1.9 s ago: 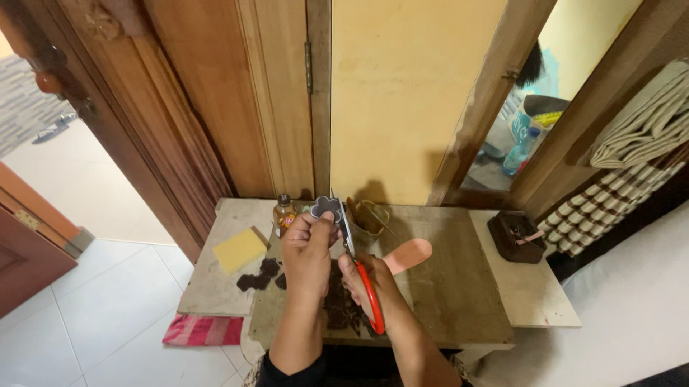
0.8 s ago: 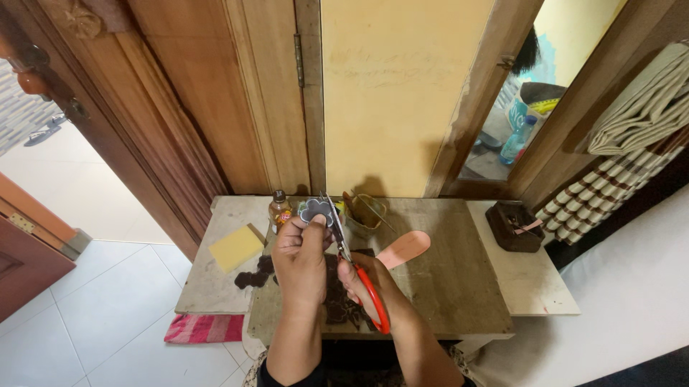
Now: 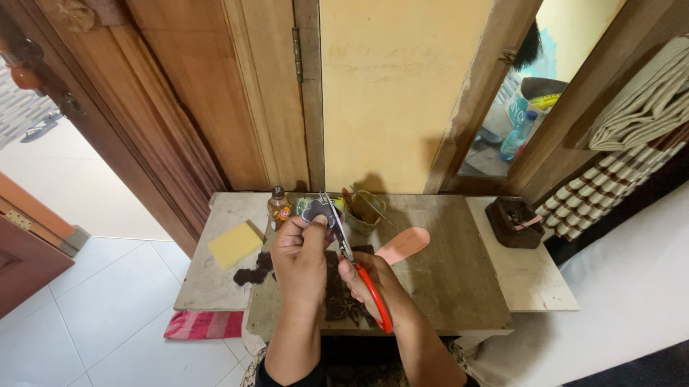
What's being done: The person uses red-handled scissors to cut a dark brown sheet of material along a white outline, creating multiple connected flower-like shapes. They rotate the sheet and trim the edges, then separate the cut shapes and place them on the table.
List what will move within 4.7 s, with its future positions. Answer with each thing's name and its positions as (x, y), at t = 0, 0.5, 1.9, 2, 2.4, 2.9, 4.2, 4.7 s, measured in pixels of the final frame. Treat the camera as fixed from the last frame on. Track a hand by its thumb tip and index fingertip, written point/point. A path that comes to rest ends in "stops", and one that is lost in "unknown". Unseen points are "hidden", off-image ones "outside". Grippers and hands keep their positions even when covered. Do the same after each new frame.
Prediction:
red-handled scissors: (355, 264) (357, 265) (362, 266) (361, 266) (365, 268) (363, 259) (384, 292) (382, 288)
small dark brown flower cutout: (318, 212) (316, 210) (331, 220) (330, 220) (329, 224) (311, 217) hidden hidden
dark brown sheet with white flower outlines: hidden hidden hidden hidden (333, 283) (333, 283) (333, 283) (356, 272)
left hand: (318, 219)/(325, 222) (318, 216)/(324, 226) (329, 225)/(322, 229) (328, 224)/(320, 229) (327, 226)/(321, 226) (310, 221)/(313, 216) (366, 284)/(346, 267) (348, 271)/(342, 265)
right hand: (342, 263)/(340, 276) (343, 264)/(341, 275) (348, 265)/(349, 284) (347, 265)/(350, 286) (353, 263)/(359, 287) (351, 259)/(359, 282) (374, 295)/(386, 299) (372, 293)/(384, 297)

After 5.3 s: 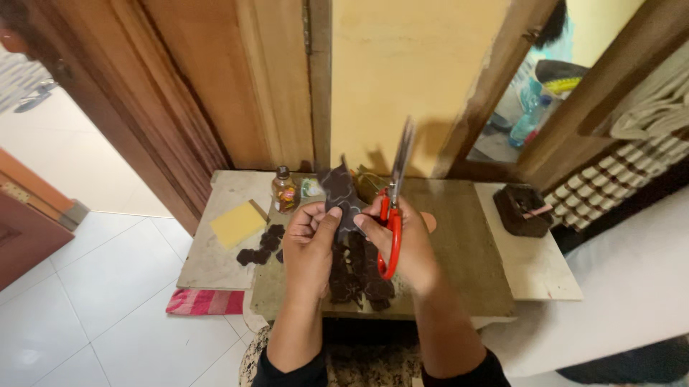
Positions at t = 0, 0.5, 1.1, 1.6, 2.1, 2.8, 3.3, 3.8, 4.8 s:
red-handled scissors: (393, 207) (356, 248) (348, 269) (349, 267) (350, 263) (352, 262) (357, 263) (356, 266) (361, 260)
dark brown sheet with white flower outlines: (341, 200) (226, 214) (240, 219) (286, 211) (290, 212) (292, 191) (314, 193) (316, 195) (327, 204)
left hand: (335, 209)/(333, 206) (288, 208)/(285, 215) (290, 208)/(288, 208) (308, 212)/(297, 204) (311, 210)/(303, 203) (309, 207)/(311, 205) (325, 218)/(318, 202) (318, 222)/(300, 194) (336, 216)/(330, 216)
right hand: (359, 218)/(372, 213) (325, 261)/(341, 253) (322, 281)/(334, 276) (330, 271)/(331, 273) (332, 262)/(323, 267) (334, 263)/(330, 271) (342, 268)/(347, 275) (345, 269)/(349, 282) (346, 259)/(342, 269)

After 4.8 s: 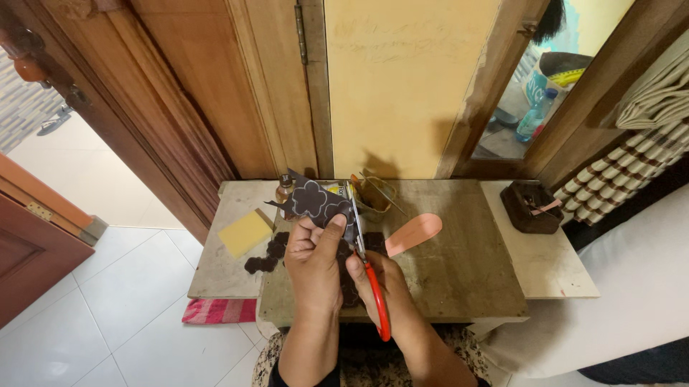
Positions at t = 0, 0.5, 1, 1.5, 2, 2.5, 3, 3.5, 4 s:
dark brown sheet with white flower outlines: (318, 203) (319, 203) (320, 208) (323, 200) (323, 200) (316, 200) (318, 203) (319, 206) (345, 187)
left hand: (338, 219)/(332, 219) (337, 219)/(330, 220) (338, 223)/(329, 217) (340, 217)/(335, 212) (340, 219)/(335, 215) (325, 217)/(322, 211) (330, 222)/(325, 212) (330, 227)/(326, 217) (350, 221)/(350, 217)
right hand: (351, 260)/(347, 271) (358, 263)/(352, 281) (357, 261)/(354, 276) (357, 259)/(355, 272) (360, 259)/(356, 276) (358, 263)/(351, 276) (346, 276)/(351, 281) (348, 276)/(358, 284) (360, 262)/(353, 268)

